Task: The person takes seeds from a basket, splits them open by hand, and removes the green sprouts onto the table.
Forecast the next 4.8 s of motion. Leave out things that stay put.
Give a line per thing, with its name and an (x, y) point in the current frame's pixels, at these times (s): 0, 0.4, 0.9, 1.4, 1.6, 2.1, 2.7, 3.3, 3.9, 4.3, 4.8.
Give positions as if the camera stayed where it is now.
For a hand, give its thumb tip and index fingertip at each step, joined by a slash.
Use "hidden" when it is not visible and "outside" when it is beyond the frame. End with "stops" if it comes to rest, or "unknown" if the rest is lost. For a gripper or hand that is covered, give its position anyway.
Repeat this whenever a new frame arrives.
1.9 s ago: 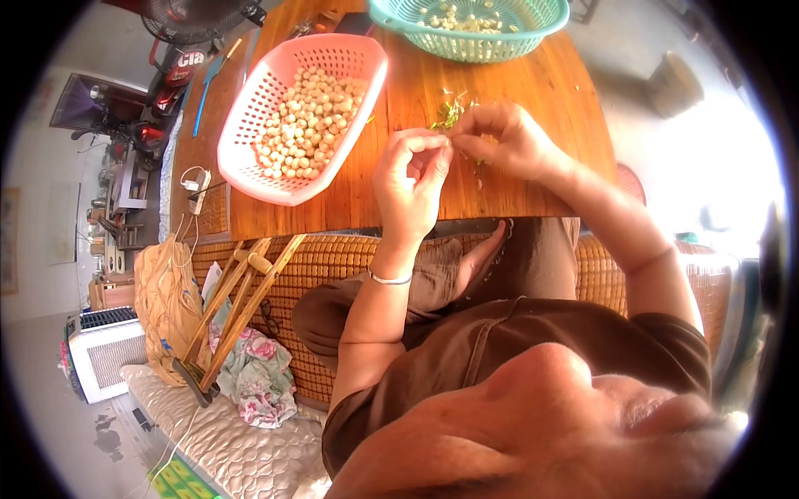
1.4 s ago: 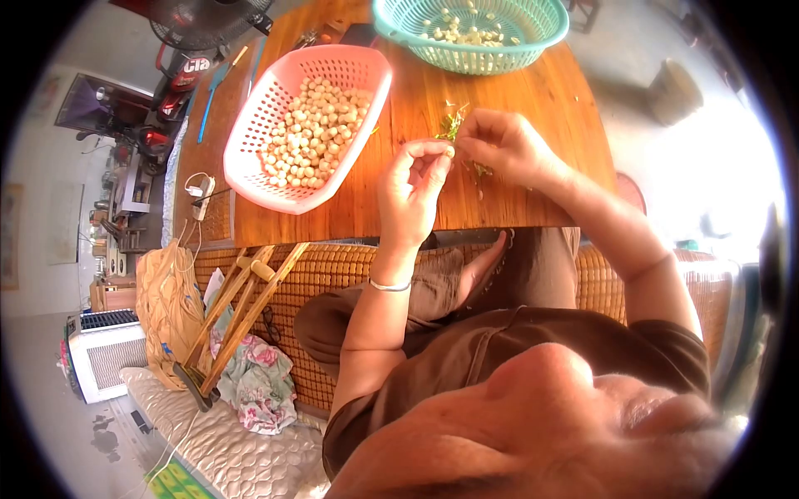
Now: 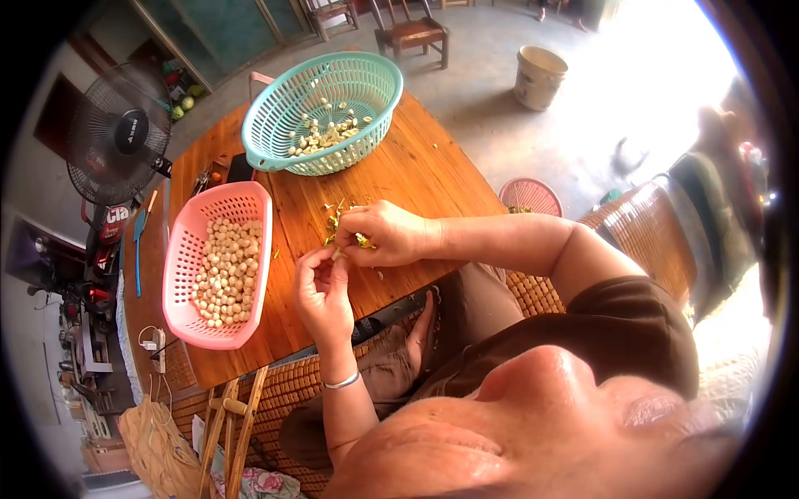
left hand: (342, 259)/(333, 250) (335, 260)/(327, 250) (333, 257)/(326, 248) (335, 259)/(328, 252) (336, 258)/(328, 252) (339, 257)/(335, 254) (339, 261)/(334, 258) (340, 266)/(335, 268) (333, 264)/(328, 263) (322, 262)/(318, 255) (331, 257)/(323, 255)
right hand: (351, 253)/(351, 244) (350, 248)/(346, 240) (349, 234)/(348, 228) (351, 232)/(347, 224) (346, 239)/(337, 230) (346, 250)/(339, 243) (349, 253)/(342, 246) (349, 261)/(344, 255) (347, 251)/(343, 249) (340, 244)/(332, 242) (339, 241)/(335, 238)

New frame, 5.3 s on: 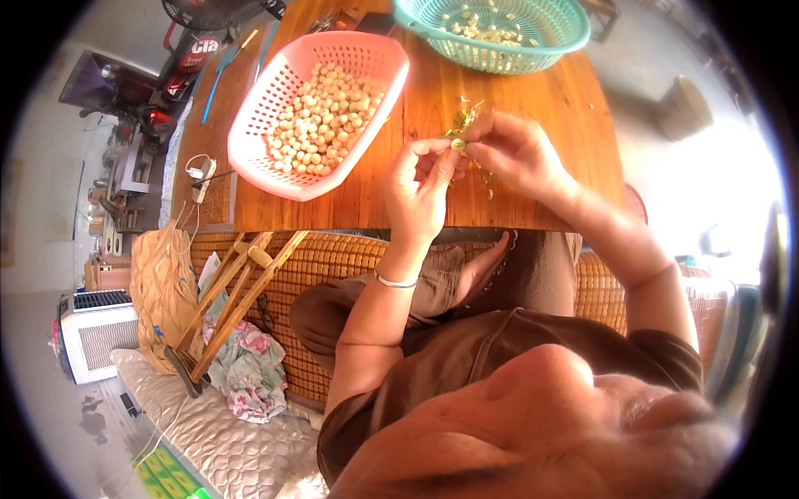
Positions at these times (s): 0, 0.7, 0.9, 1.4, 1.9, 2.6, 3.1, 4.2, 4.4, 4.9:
pale lotus seed: (458, 145) (468, 148) (466, 145) (445, 143) (454, 77) hidden hidden hidden hidden hidden
left hand: (454, 152)/(449, 145) (465, 155)/(462, 146) (461, 153)/(460, 145) (440, 147)/(441, 139) (450, 84)/(451, 76) (320, 24)/(320, 24) (340, 119)/(337, 108) (468, 150)/(460, 140) (466, 151)/(458, 142) (464, 152)/(454, 145)
right hand: (471, 145)/(468, 140) (480, 152)/(477, 140) (478, 151)/(476, 141) (490, 114)/(486, 108) (492, 105)/(488, 96) (502, 102)/(495, 99) (494, 111)/(484, 94) (473, 140)/(472, 138) stops

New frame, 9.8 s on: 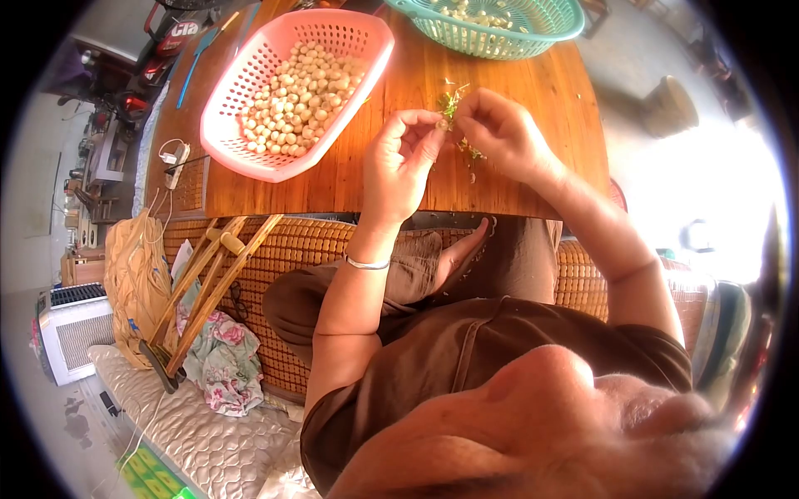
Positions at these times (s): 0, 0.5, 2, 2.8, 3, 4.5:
pale lotus seed: (444, 124) (443, 123) (447, 125) (442, 123) (440, 120) (426, 118)

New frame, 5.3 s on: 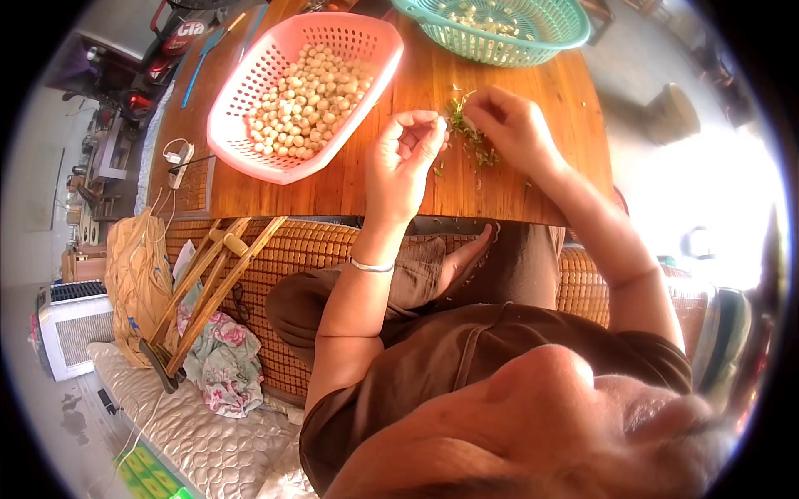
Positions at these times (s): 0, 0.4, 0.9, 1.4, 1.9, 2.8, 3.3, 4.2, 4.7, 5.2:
pale lotus seed: (441, 121) (442, 121) (444, 121) (447, 127) (447, 128) (450, 129) (452, 133) (453, 138) (450, 123) (447, 127)
right hand: (473, 112)/(474, 107) (475, 110)/(471, 106) (472, 116)/(466, 103) (464, 131)/(462, 118) (464, 132)/(462, 126) (463, 135)/(462, 121) (464, 138)/(461, 125) (467, 139)/(466, 136) (467, 126)/(459, 119) (461, 135)/(455, 122)

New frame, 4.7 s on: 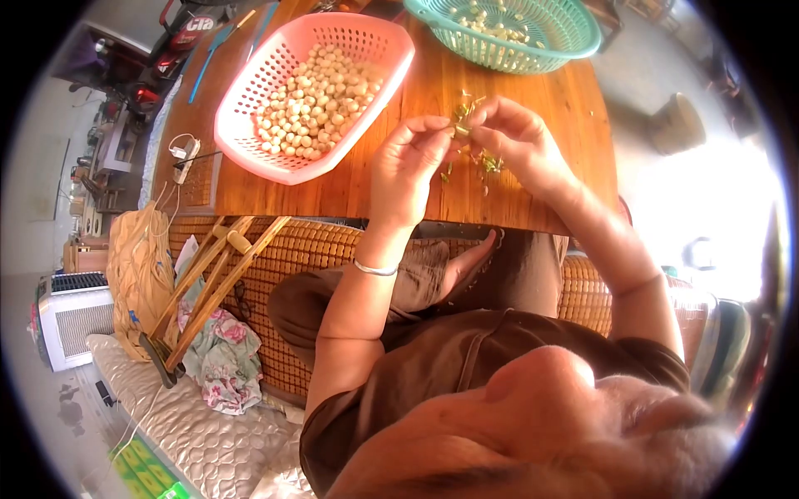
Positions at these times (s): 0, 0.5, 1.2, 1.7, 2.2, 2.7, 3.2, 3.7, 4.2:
pale lotus seed: (459, 130) (457, 134) (463, 133) (448, 127) (445, 121) outside hidden hidden hidden
left hand: (443, 134)/(445, 123) (455, 142)/(454, 131) (460, 146)/(460, 134) (444, 134)/(444, 125) (440, 128)/(439, 118) outside/(500, 4) (297, 38)/(308, 37) (291, 75)/(295, 73) (312, 61)/(315, 52)
right hand: (476, 133)/(469, 126) (470, 142)/(464, 128) (475, 142)/(472, 132) (486, 109)/(482, 99) (490, 106)/(489, 98) (498, 99)/(497, 92) (509, 102)/(500, 104) (502, 97)/(503, 99) (496, 108)/(492, 101)

